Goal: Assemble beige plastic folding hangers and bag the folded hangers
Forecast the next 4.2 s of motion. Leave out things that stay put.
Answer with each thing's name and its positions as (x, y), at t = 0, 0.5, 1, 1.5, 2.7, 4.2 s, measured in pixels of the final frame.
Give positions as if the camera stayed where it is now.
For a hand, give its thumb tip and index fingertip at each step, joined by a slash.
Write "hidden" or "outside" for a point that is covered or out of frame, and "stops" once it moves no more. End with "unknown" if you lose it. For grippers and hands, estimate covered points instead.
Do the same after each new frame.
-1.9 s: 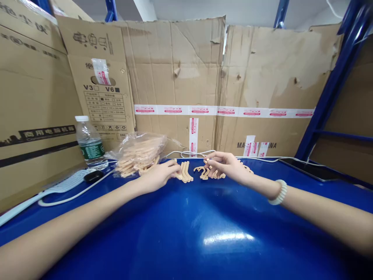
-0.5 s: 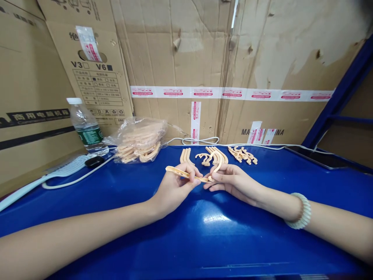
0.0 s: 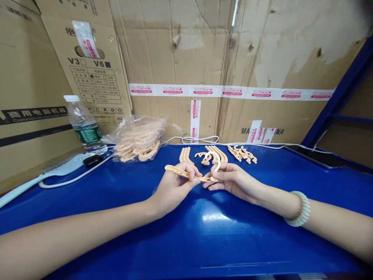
beige hanger arm: (185, 174) (186, 175) (188, 176) (187, 174) (188, 171) (177, 165)
beige hanger hook: (217, 162) (216, 162) (215, 164) (217, 163) (216, 164) (201, 156)
left hand: (201, 178)/(192, 184) (201, 180)/(192, 184) (203, 182)/(194, 185) (201, 181)/(192, 183) (204, 182)/(194, 169) (204, 178)/(197, 172)
right hand: (211, 175)/(214, 176) (210, 177)/(213, 177) (209, 181)/(211, 181) (211, 178)/(215, 178) (206, 182)/(210, 182) (224, 153)/(222, 154)

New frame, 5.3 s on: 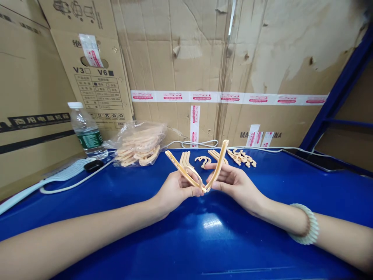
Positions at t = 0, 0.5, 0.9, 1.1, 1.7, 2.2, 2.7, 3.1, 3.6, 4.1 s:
beige hanger arm: (184, 173) (187, 172) (186, 171) (185, 170) (185, 161) (191, 190) (188, 176) (188, 181) (187, 179) (186, 178)
beige hanger hook: (197, 175) (201, 171) (205, 164) (205, 163) (212, 152) (213, 175) (209, 163) (209, 168) (205, 164) (205, 164)
beige hanger arm: (219, 168) (221, 171) (221, 169) (223, 169) (226, 170) (230, 189) (225, 177) stops
left hand: (207, 193)/(199, 183) (206, 194)/(199, 185) (206, 191)/(199, 183) (207, 187)/(199, 182) (182, 160)/(180, 156) (184, 190)/(183, 189) (182, 176)/(182, 177) (181, 180)/(179, 180) (180, 179)/(177, 176) (177, 177)/(177, 175)
right hand: (209, 186)/(206, 169) (210, 192)/(211, 183) (207, 194)/(211, 183) (207, 187)/(212, 181) (241, 172)/(239, 169) (247, 189)/(245, 186) (240, 178)/(239, 179) (238, 179)/(238, 180) (235, 179)/(237, 178) (237, 181)/(238, 180)

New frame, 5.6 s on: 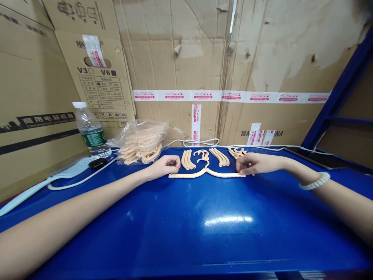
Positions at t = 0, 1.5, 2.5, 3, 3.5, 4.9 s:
beige hanger arm: (183, 160) (180, 161) (196, 172) (190, 173) (191, 176) (193, 178)
beige hanger hook: hidden (208, 140) (212, 166) (225, 152) (219, 162) (220, 161)
left hand: (179, 170)/(176, 170) (180, 165)/(184, 167) (204, 179)/(187, 170) (200, 177)/(193, 176) (201, 179)/(194, 179) (204, 181)/(196, 181)
right hand: (240, 175)/(241, 175) (208, 139)/(209, 141) (214, 168)/(211, 167) (214, 169)/(214, 169) (212, 174)/(215, 176) (211, 178)/(220, 178)

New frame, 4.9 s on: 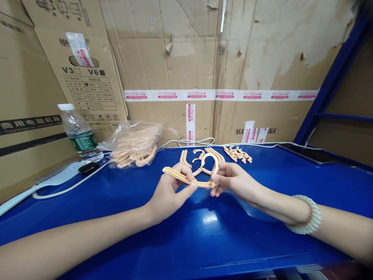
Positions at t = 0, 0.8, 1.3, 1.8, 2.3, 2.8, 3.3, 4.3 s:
beige hanger arm: (186, 180) (186, 175) (179, 171) (177, 171) (177, 172) (178, 176) (179, 174) (171, 164)
beige hanger hook: (214, 161) (210, 166) (201, 161) (193, 160) (188, 168) hidden hidden (192, 153)
beige hanger arm: (212, 154) (212, 154) (213, 155) (221, 146) (207, 149) (212, 159) (213, 165) (221, 167)
left hand: (198, 183)/(190, 183) (205, 189)/(199, 174) (204, 186)/(202, 183) (203, 182)/(197, 179) (203, 183)/(198, 179) (204, 191)/(200, 184) (204, 192)/(197, 186) (198, 176)/(186, 175)
right hand: (205, 180)/(215, 178) (202, 187)/(210, 188) (217, 161)/(214, 160) (222, 145)/(220, 146) (213, 167)/(212, 151) (206, 179)/(206, 173) (206, 187)/(204, 178) (221, 170)/(221, 166)

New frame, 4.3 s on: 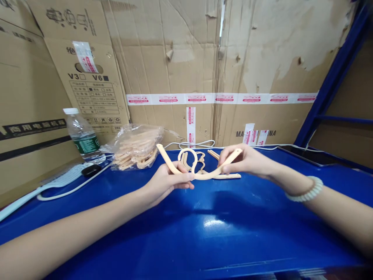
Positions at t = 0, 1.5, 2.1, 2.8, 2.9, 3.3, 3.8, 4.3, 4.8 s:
beige hanger arm: (171, 166) (185, 183) stops
beige hanger hook: (192, 156) (203, 165) stops
beige hanger arm: (219, 170) (220, 182) stops
left hand: (197, 178)/(186, 177) (174, 183)/(171, 183) (175, 184)/(171, 181) (180, 185)/(179, 183) stops
right hand: (220, 173)/(220, 168) (231, 182)/(233, 178) (233, 184)/(232, 178) (234, 184)/(236, 180) stops

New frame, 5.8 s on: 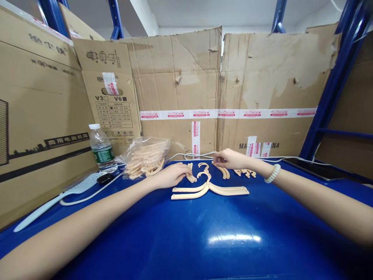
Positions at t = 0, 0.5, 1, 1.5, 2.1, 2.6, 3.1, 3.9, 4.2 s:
beige hanger arm: (188, 175) (189, 175) (188, 176) (187, 176) (189, 175) (190, 159) (183, 161) (183, 186) (183, 188)
beige hanger hook: (205, 165) (204, 165) (203, 164) (202, 152) (203, 155) (203, 155) (208, 161) (212, 175) (210, 177)
left hand: (185, 174)/(192, 177) (188, 175)/(193, 178) (187, 177)/(190, 180) (183, 177)/(191, 181) (183, 173)/(191, 178) (188, 166)/(191, 168) (189, 169)/(179, 162) (197, 193)/(192, 191) (197, 194)/(191, 193)
right hand: (217, 165)/(215, 165) (206, 173)/(201, 171) (203, 170)/(202, 170) (205, 150)/(205, 150) (206, 152)/(206, 152) (206, 154)/(206, 153) (210, 172)/(213, 167) (206, 192)/(204, 194) (205, 193)/(203, 195)

